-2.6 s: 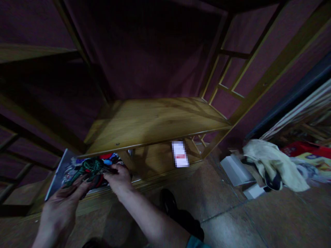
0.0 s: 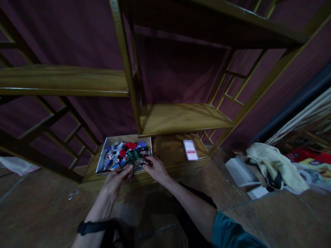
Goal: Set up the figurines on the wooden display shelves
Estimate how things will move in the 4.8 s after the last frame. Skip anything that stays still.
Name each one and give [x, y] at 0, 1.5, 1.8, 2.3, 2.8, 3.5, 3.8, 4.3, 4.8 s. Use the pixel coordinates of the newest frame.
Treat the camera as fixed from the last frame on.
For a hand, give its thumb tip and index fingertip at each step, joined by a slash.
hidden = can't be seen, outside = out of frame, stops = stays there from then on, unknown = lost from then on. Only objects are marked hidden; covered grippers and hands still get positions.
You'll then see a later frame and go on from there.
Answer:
green and bronze action figurine: [135, 158] [139, 161] [142, 166] [145, 166] [143, 167] [143, 163] [139, 161] [138, 165] [137, 168]
left hand: [134, 167]/[132, 167] [135, 171]/[130, 164] [136, 179]/[136, 170] [133, 181]/[138, 172] [133, 182]/[138, 172] [137, 175]/[133, 169] [136, 173]/[132, 168] [138, 174]/[132, 168] [138, 180]/[131, 173]
right hand: [144, 166]/[143, 160] [142, 168]/[144, 160] [145, 168]/[146, 160] [150, 169]/[147, 159] [149, 169]/[146, 160] [149, 167]/[147, 158] [147, 166]/[147, 159] [147, 167]/[147, 158] [148, 172]/[146, 161]

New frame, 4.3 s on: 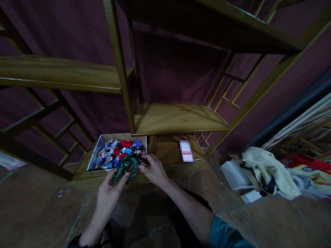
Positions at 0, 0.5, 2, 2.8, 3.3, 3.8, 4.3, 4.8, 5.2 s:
green and bronze action figurine: [130, 165] [128, 168] [164, 190] [167, 211] [187, 210] [216, 209] [195, 198] [182, 183] [177, 171]
left hand: [129, 174]/[124, 168] [129, 180]/[122, 173] [168, 224]/[158, 199] outside/[154, 229] outside/[180, 225] [199, 245]/[217, 223] [182, 220]/[187, 203] [178, 195]/[171, 188] [177, 184]/[168, 177]
right hand: [140, 167]/[140, 158] [140, 172]/[139, 161] [182, 210]/[178, 190] [173, 223]/[171, 199] [182, 206]/[180, 187] [205, 207]/[205, 186] [196, 200]/[196, 183] [190, 187]/[188, 174] [193, 182]/[192, 169]

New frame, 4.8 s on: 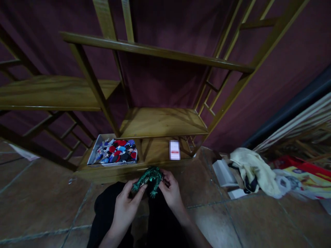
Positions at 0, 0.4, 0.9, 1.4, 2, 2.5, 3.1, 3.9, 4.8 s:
green and bronze action figurine: [152, 178] [149, 169] [153, 162] [148, 166] [145, 169] [151, 179] [154, 183] [148, 175] [113, 175]
left hand: [145, 187]/[142, 182] [145, 179]/[141, 174] [148, 175]/[146, 168] [142, 178]/[141, 173] [138, 186]/[136, 182] [140, 197]/[140, 184] [138, 200]/[143, 185] [138, 195]/[139, 193] [112, 187]/[116, 179]
right hand: [159, 182]/[159, 172] [160, 179]/[161, 169] [163, 177]/[163, 170] [159, 182]/[159, 177] [156, 184]/[155, 177] [153, 189]/[153, 179] [153, 187]/[155, 177] [150, 186]/[150, 178] [131, 199]/[127, 184]

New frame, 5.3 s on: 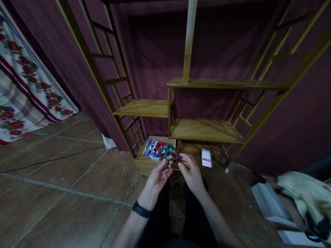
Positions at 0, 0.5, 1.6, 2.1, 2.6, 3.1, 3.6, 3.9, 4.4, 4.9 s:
green and bronze action figurine: [169, 153] [169, 152] [178, 148] [184, 142] [189, 130] [214, 109] [219, 113] [221, 110] [248, 76] [259, 52]
left hand: [167, 161]/[168, 160] [167, 162]/[164, 158] [170, 163]/[169, 155] [179, 156]/[177, 149] [187, 142]/[183, 137] [215, 115]/[209, 112] [209, 118]/[210, 119] [214, 115]/[214, 116] [250, 86]/[237, 82] [262, 60]/[252, 56]
right hand: [181, 165]/[180, 155] [177, 164]/[177, 156] [179, 161]/[174, 160] [195, 155]/[193, 150] [203, 146]/[203, 139] [234, 124]/[232, 122] [243, 123]/[241, 115] [247, 121]/[245, 114] [271, 97]/[270, 90] [266, 68]/[274, 60]

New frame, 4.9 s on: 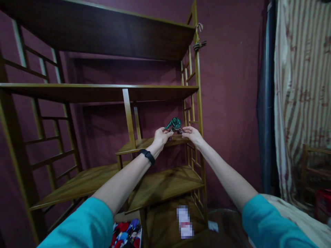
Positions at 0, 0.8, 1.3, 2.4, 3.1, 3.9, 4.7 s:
green and bronze action figurine: [175, 127] [177, 128] [176, 130] [176, 129] [177, 130] [173, 134] [173, 134]
left hand: [176, 133]/[171, 131] [177, 134]/[173, 130] [176, 137]/[173, 133] [172, 139]/[169, 136] [173, 161]/[177, 159] outside [97, 247]/[101, 244]
right hand: [181, 135]/[183, 130] [181, 136]/[181, 132] [181, 137]/[180, 133] [182, 136]/[182, 134] [185, 132]/[181, 127] outside [127, 244]/[122, 243]

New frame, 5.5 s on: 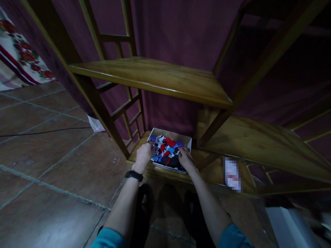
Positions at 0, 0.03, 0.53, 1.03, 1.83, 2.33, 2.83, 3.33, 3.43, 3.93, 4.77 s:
clear crystal deer figurine: [158, 147] [158, 147] [158, 147] [161, 148] [167, 142] [163, 145] [164, 165] outside hidden hidden hidden
left hand: [154, 148]/[154, 144] [154, 147]/[154, 144] [154, 147]/[153, 143] [156, 148]/[157, 144] [161, 145]/[159, 143] [158, 159]/[156, 156] [168, 208]/[165, 192] unknown
right hand: [181, 154]/[177, 149] [181, 154]/[177, 148] [180, 155]/[176, 148] [169, 154]/[167, 152] [173, 149]/[170, 147] [170, 153]/[167, 149] [175, 173]/[168, 164] outside/[204, 237] outside/[220, 247] unknown

